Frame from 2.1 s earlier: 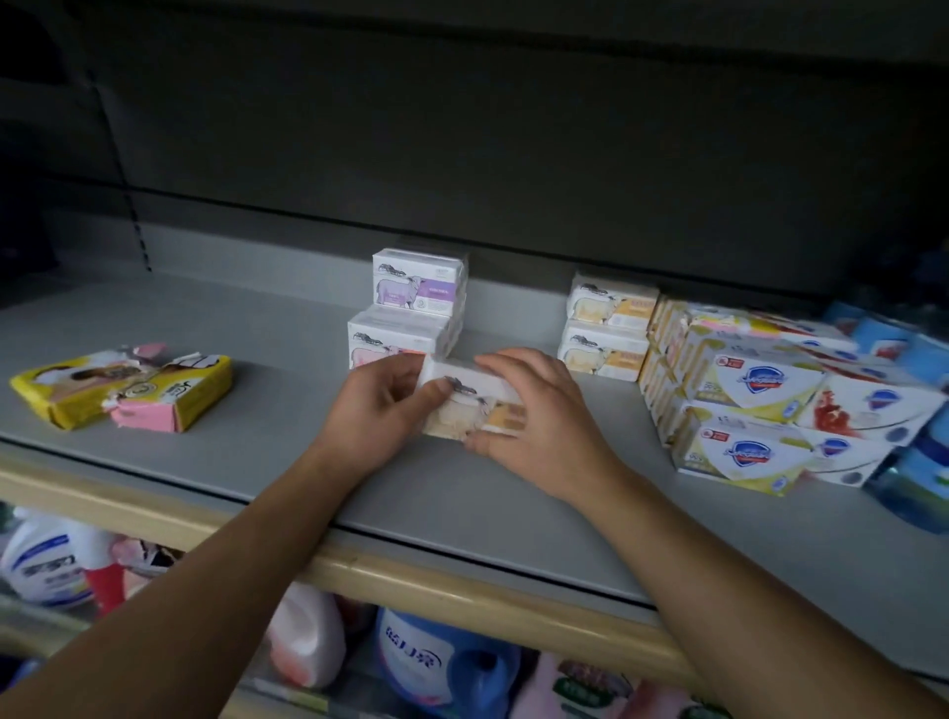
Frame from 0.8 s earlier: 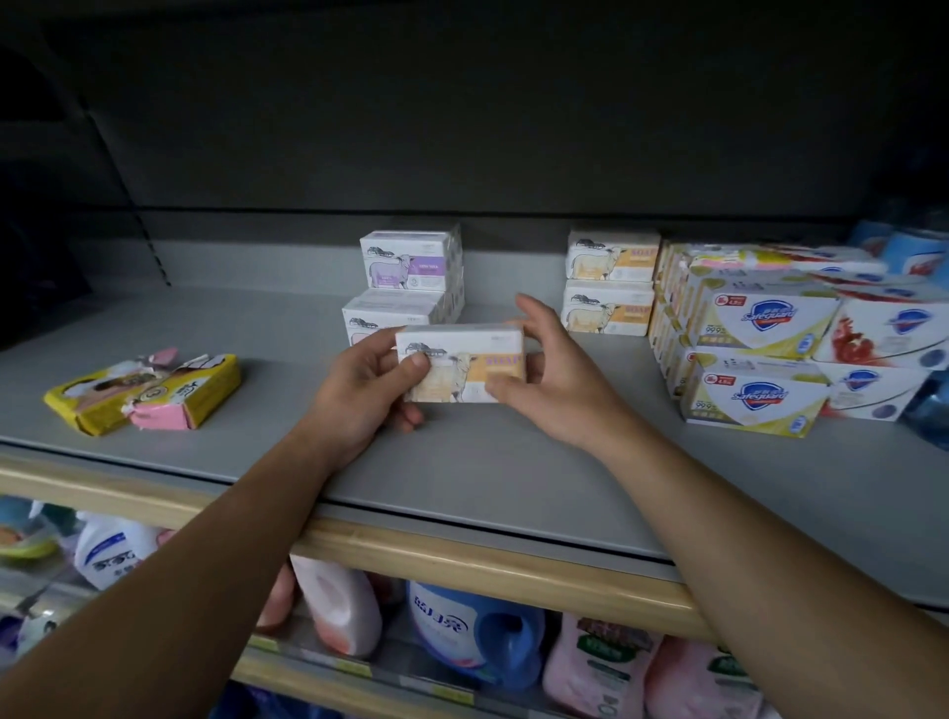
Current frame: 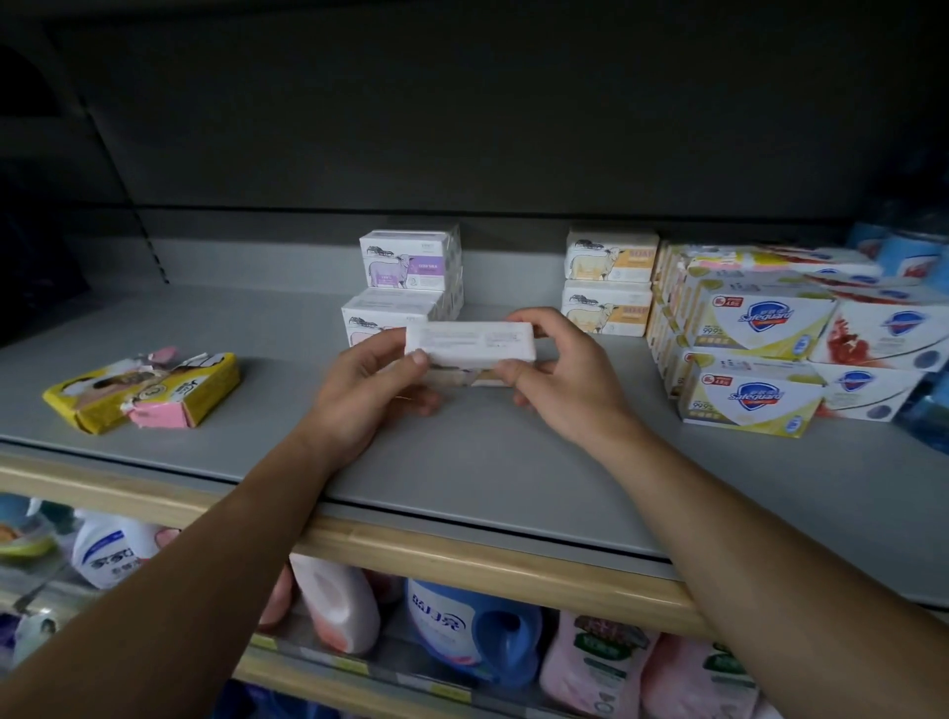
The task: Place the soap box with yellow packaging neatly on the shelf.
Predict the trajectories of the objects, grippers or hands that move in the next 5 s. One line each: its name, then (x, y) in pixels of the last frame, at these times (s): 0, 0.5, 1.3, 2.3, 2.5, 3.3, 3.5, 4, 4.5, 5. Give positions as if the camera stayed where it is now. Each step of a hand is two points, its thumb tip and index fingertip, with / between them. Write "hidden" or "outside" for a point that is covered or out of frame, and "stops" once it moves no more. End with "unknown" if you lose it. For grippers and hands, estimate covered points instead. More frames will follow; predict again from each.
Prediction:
white and orange soap box: (470, 353) (463, 393) (389, 266) (403, 271) (402, 271) (400, 270) (392, 272) stops
white and orange soap box: (607, 311) (607, 311) (607, 311) (607, 311) (607, 311) (607, 311) (607, 311) (607, 311) (595, 311) (500, 347)
left hand: (432, 358)/(440, 343) (457, 404)/(446, 350) (370, 273)/(370, 233) (411, 287)/(400, 239) (411, 287)/(399, 239) (409, 293)/(387, 245) (413, 359)/(403, 328) (438, 392)/(412, 401) (443, 393)/(427, 386) (430, 362)/(424, 342)
right hand: (501, 367)/(504, 328) (480, 385)/(488, 363) (498, 397)/(501, 371) (495, 397)/(500, 372) (496, 397)/(499, 371) (496, 397)/(500, 369) (495, 400)/(501, 373) (543, 320)/(558, 281) (579, 317)/(588, 282) (488, 342)/(485, 304)

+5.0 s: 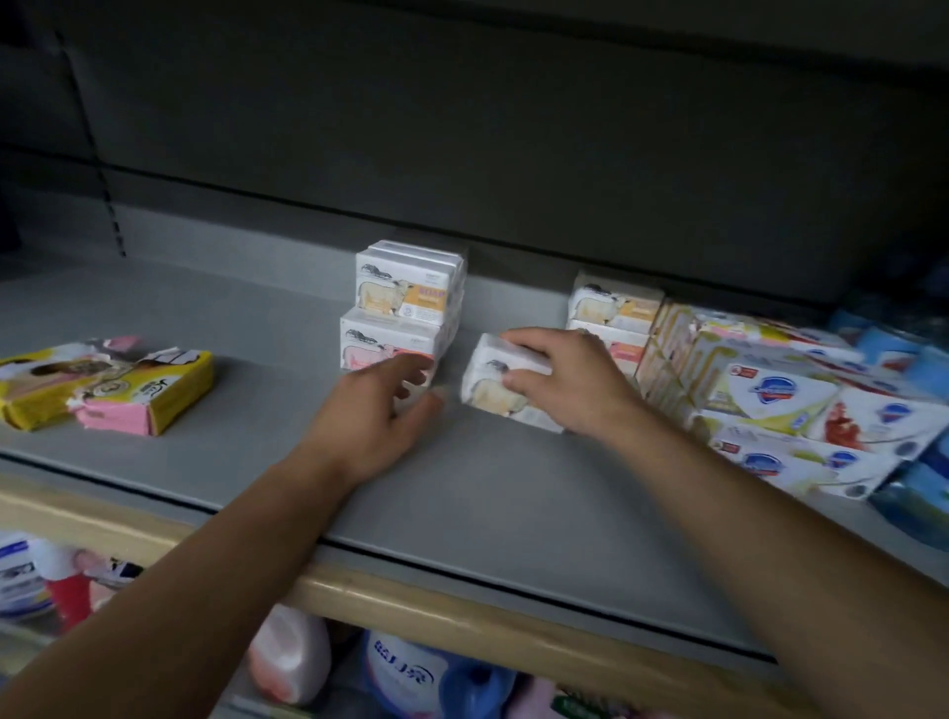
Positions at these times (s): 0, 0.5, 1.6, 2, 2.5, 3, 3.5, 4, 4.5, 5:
white and orange soap box: (515, 385) (474, 403) (477, 400) (460, 390) (473, 399) (463, 419) (427, 417) (391, 292) (405, 298) (404, 297)
left hand: (442, 393)/(434, 369) (442, 400)/(441, 378) (436, 369)/(445, 374) (415, 376)/(427, 358) (436, 395)/(440, 365) (430, 383)/(428, 372) (446, 426)/(436, 372) (388, 300)/(390, 254) (407, 302)/(415, 267) (409, 309)/(404, 260)
right hand: (503, 378)/(501, 337) (475, 442)/(494, 352) (510, 391)/(498, 404) (493, 423)/(506, 365) (499, 421)/(507, 382) (489, 414)/(500, 398) (476, 409)/(481, 386) (481, 443)/(482, 418) stops

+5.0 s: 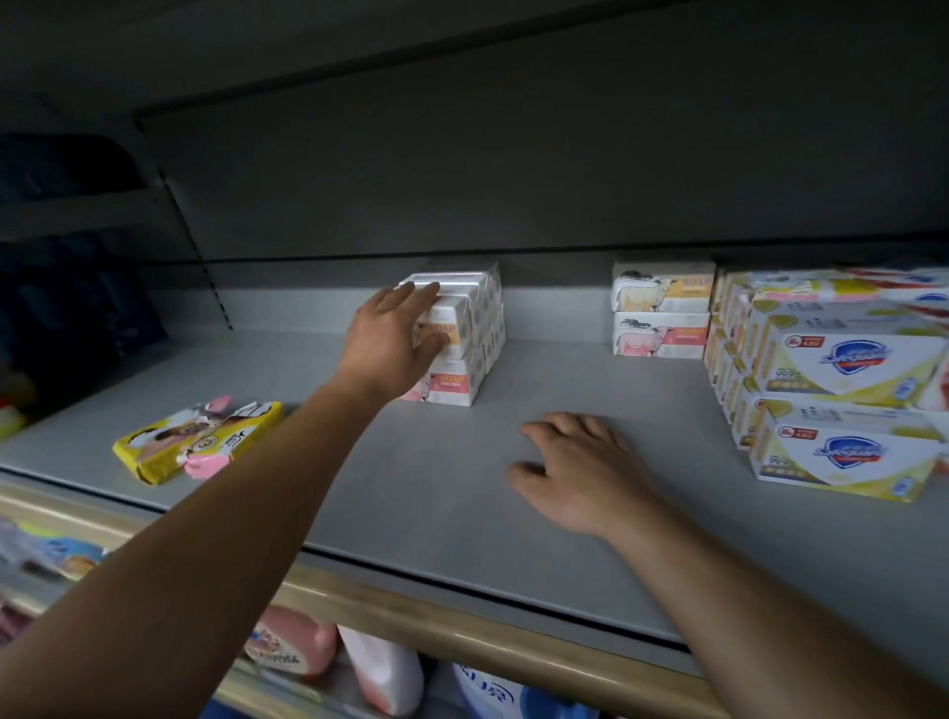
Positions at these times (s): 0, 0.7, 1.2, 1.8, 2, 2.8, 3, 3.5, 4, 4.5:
white and orange soap box: (663, 289) (663, 289) (645, 290) (603, 288) (535, 353) (499, 437) (521, 433) (518, 432) (509, 432) (509, 440)
left hand: (436, 335)/(426, 290) (470, 441)/(451, 444) (470, 435)/(461, 435) (465, 439)/(456, 435) (468, 425)/(457, 388) (443, 392)/(472, 406) (451, 392)/(474, 433) (469, 411)/(469, 396) (461, 421)/(468, 408) (475, 438)/(462, 390)
right hand: (515, 458)/(521, 427) (538, 423)/(553, 391) (619, 308)/(648, 288) (601, 298)/(602, 263) (537, 367)/(528, 306) (528, 479)/(531, 403) (562, 414)/(553, 443) (555, 431)/(555, 390) (561, 467)/(549, 413) (550, 438)/(555, 407)

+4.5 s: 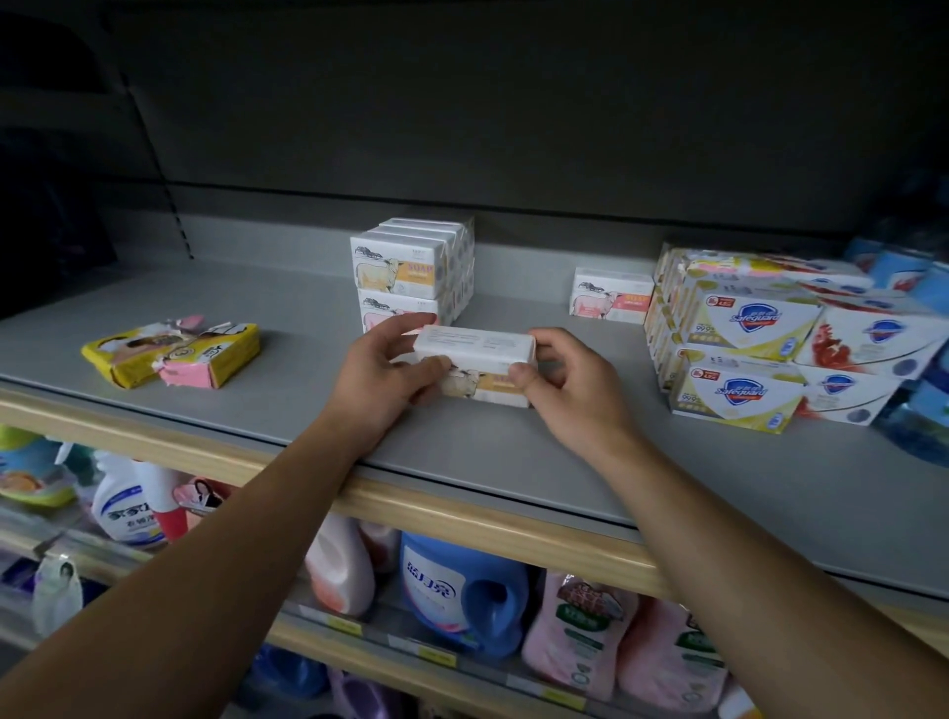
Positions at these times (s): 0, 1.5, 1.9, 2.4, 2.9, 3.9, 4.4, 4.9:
white and orange soap box: (474, 365) (400, 323) (397, 320) (385, 323) stops
white and pink soap box: (611, 297) (611, 297) (611, 297) (611, 297) (592, 290) (493, 379) (465, 376) (502, 367)
left hand: (444, 362)/(437, 321) (430, 325)/(367, 293) (428, 326)/(366, 297) (423, 383)/(390, 397) (429, 383)/(394, 392) (477, 402)/(461, 344) (439, 363)/(435, 348) (447, 360)/(454, 375)
right hand: (510, 365)/(516, 340) (474, 415)/(476, 379) (477, 414)/(477, 378) (507, 377)/(519, 351) (574, 306)/(599, 273) (509, 408)/(497, 355) (512, 435)/(510, 330) (550, 350)/(532, 373)

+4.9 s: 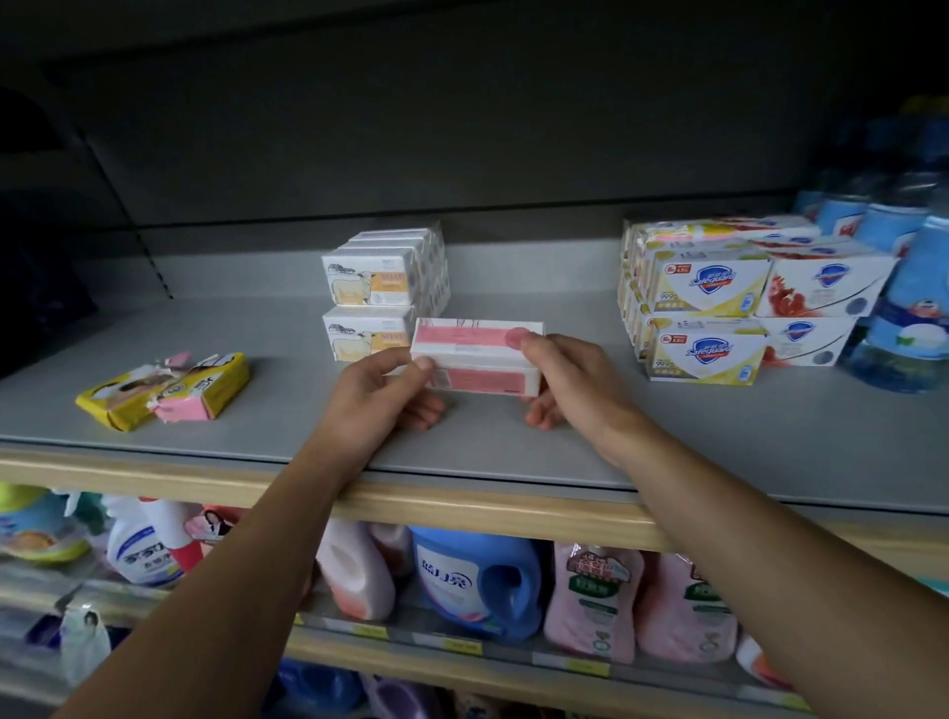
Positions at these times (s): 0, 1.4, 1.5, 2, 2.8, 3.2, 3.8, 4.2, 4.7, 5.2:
white and pink soap box: (477, 357) (457, 369) (458, 369) (455, 392) (374, 342) (331, 279) (361, 285) stops
left hand: (428, 359)/(437, 373) (407, 370)/(417, 343) (408, 372)/(417, 340) (438, 380)/(427, 339) (359, 352)/(340, 312) (314, 286)/(294, 249) (401, 292)/(339, 253) (401, 290)/(335, 252) (397, 292)/(335, 251) (403, 384)/(384, 358)
right hand: (521, 336)/(511, 361) (495, 396)/(495, 349) (498, 397)/(496, 347) (484, 385)/(496, 371) (478, 395)/(486, 369) (481, 400)/(485, 367) (482, 399)/(485, 369) (484, 400)/(485, 369) (481, 399)/(484, 366) (485, 402)/(491, 377)

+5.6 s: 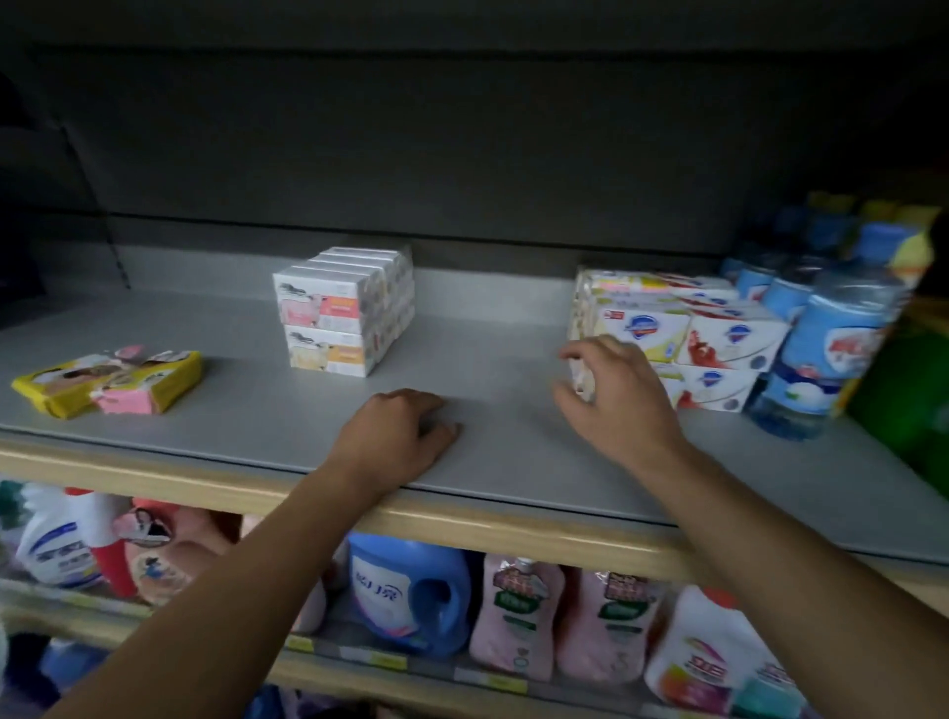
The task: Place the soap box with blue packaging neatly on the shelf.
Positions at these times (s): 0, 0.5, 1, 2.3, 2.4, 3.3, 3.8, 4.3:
white and yellow Safeguard soap box: (652, 387) (623, 393) (520, 393) (515, 393) (516, 391) (517, 395) (464, 362) (435, 315)
left hand: (457, 423)/(443, 410) (538, 432)/(525, 407) (495, 392)/(488, 362) (488, 386)/(488, 347) (491, 386)/(492, 349) (478, 392)/(470, 361) (350, 405)/(333, 403) (354, 402)/(342, 399)
right hand: (560, 384)/(564, 355) (638, 406)/(633, 371) (536, 400)/(537, 366) (551, 389)/(551, 364) (552, 389)/(551, 367) (544, 404)/(547, 363) (490, 364)/(476, 333) (442, 324)/(446, 295)

